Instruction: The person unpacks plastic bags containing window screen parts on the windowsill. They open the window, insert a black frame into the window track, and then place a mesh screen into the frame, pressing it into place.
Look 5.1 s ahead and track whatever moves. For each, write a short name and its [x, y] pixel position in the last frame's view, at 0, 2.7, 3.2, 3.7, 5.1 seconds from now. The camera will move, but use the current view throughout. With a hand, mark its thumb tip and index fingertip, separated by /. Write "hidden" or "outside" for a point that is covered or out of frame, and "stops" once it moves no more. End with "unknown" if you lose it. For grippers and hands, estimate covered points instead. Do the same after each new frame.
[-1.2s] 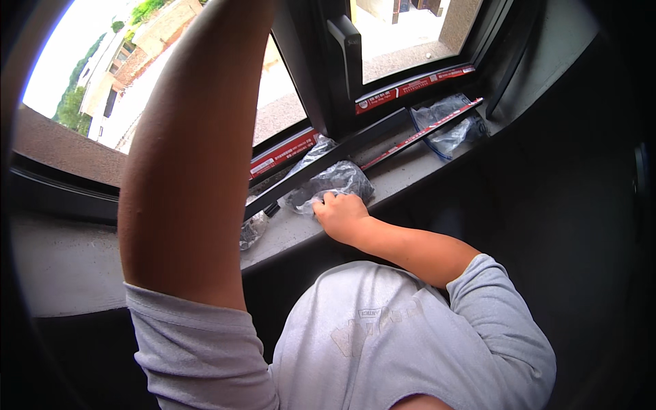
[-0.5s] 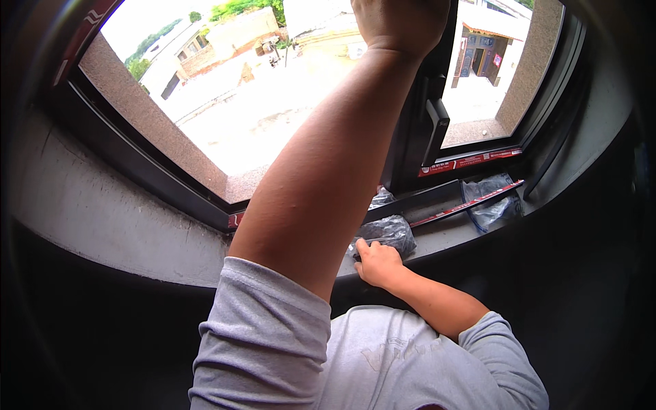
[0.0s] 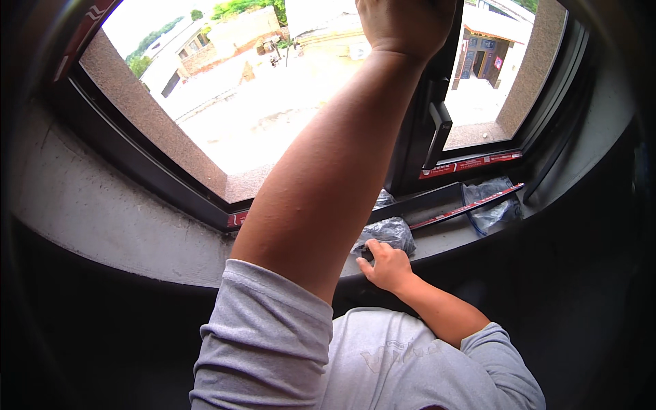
small black spacer block: hidden [496, 147] [508, 145] [518, 143] hidden
right hand: [362, 261]/[370, 248] [495, 152]/[495, 152] [494, 147]/[496, 146] [519, 139]/[516, 131] [518, 150]/[519, 152]

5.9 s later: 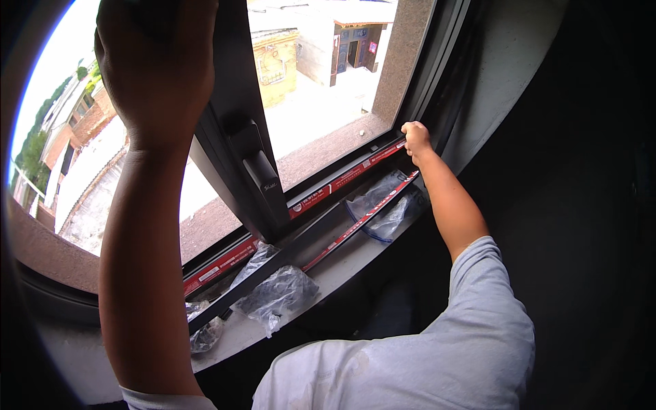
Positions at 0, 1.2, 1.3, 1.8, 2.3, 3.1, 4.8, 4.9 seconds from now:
red printed protective tape: [348, 178] [348, 178] [348, 178] [348, 178] [348, 178] [371, 170] hidden hidden
right hand: [403, 130]/[401, 128] [359, 243]/[359, 235] [362, 243]/[360, 235] [362, 248]/[362, 244] [304, 201]/[301, 199] [280, 211]/[274, 207] [478, 191]/[481, 186] [473, 191]/[475, 186]

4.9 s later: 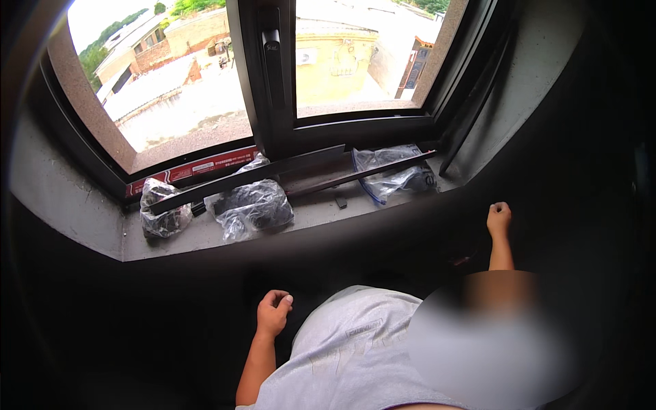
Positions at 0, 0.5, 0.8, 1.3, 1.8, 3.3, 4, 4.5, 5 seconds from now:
long black glazing strip: [363, 174] [358, 171] [377, 162] [429, 151] hidden [307, 188] [376, 149] [362, 169] [349, 166]
left hand: [289, 295]/[288, 295] [292, 296]/[292, 296] [289, 298]/[288, 297] [403, 183]/[420, 161] [423, 164]/[444, 154] [256, 257]/[245, 239] [228, 392]/[231, 393] [251, 352]/[253, 354] [262, 357]/[265, 360]
right hand: [489, 203]/[492, 200] [428, 137]/[423, 152] [457, 132]/[445, 134] [477, 154]/[439, 115] [445, 170]/[414, 130] [344, 147]/[344, 131] [404, 123]/[402, 126] [409, 152]/[407, 162] [388, 166]/[388, 174]

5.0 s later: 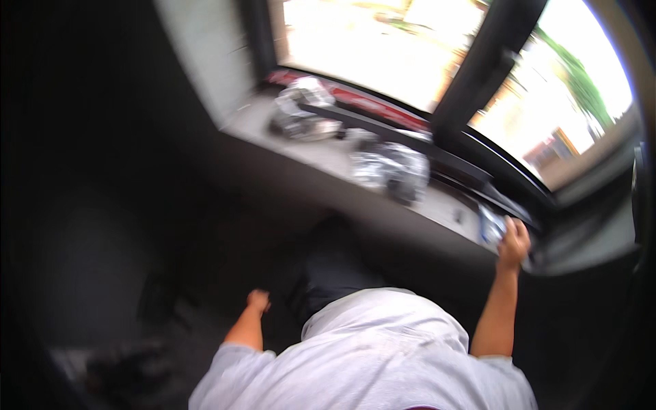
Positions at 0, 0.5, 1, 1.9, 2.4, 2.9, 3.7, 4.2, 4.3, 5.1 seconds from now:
left hand: [266, 292]/[267, 296] [271, 293]/[271, 294] [266, 307]/[270, 312] [272, 288]/[273, 292] [275, 287]/[276, 290] [276, 287]/[277, 290] [275, 287]/[276, 290] [281, 288]/[282, 297] [282, 287]/[284, 296] [279, 295]/[281, 302]
right hand: [505, 219]/[501, 226] [482, 205]/[481, 212] [475, 212]/[474, 218] [459, 246]/[465, 240] [458, 246]/[465, 239] [457, 246]/[465, 239] [458, 247]/[466, 240] [466, 247]/[474, 239] [469, 244]/[476, 236] [461, 243]/[468, 237]

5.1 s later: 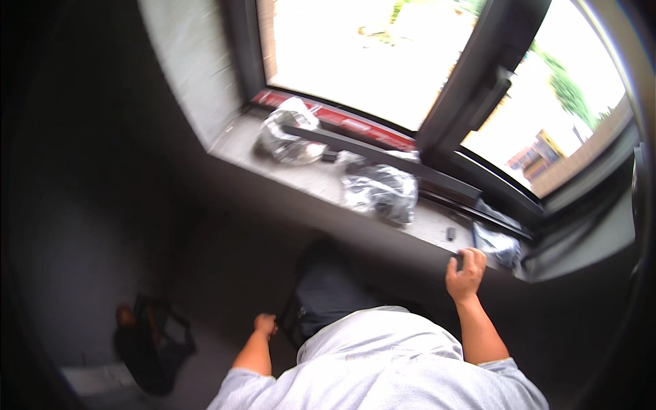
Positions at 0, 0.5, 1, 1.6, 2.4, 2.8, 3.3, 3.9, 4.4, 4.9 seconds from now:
left hand: [273, 316]/[275, 323] [267, 257]/[259, 250] [328, 216]/[328, 191] [327, 217]/[328, 191] unknown
right hand: [455, 260]/[462, 253] [450, 265]/[459, 255] [450, 266]/[458, 254] [446, 271]/[457, 256] stops

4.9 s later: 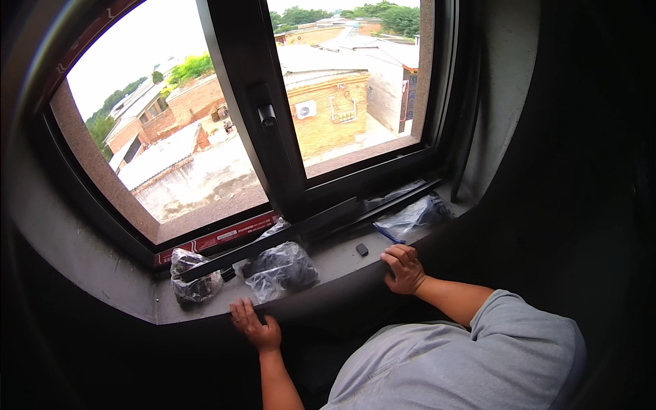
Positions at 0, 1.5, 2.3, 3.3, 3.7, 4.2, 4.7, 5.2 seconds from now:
rectangular glass pane: hidden [174, 368] [174, 319] [390, 145] [407, 90] [407, 83] [408, 68] [389, 63]
left hand: [262, 316]/[246, 300] [239, 404]/[245, 403] [166, 402]/[164, 384] [259, 92]/[250, 142] outside/[209, 27] outside/[234, 2] outside/[230, 8] outside/[251, 22]
right hand: [389, 272]/[383, 256] [335, 316]/[328, 311] [266, 342]/[271, 309] [524, 84]/[507, 105] [531, 41]/[512, 53] [531, 44]/[511, 50] [530, 37]/[510, 50] [500, 42]/[479, 53]

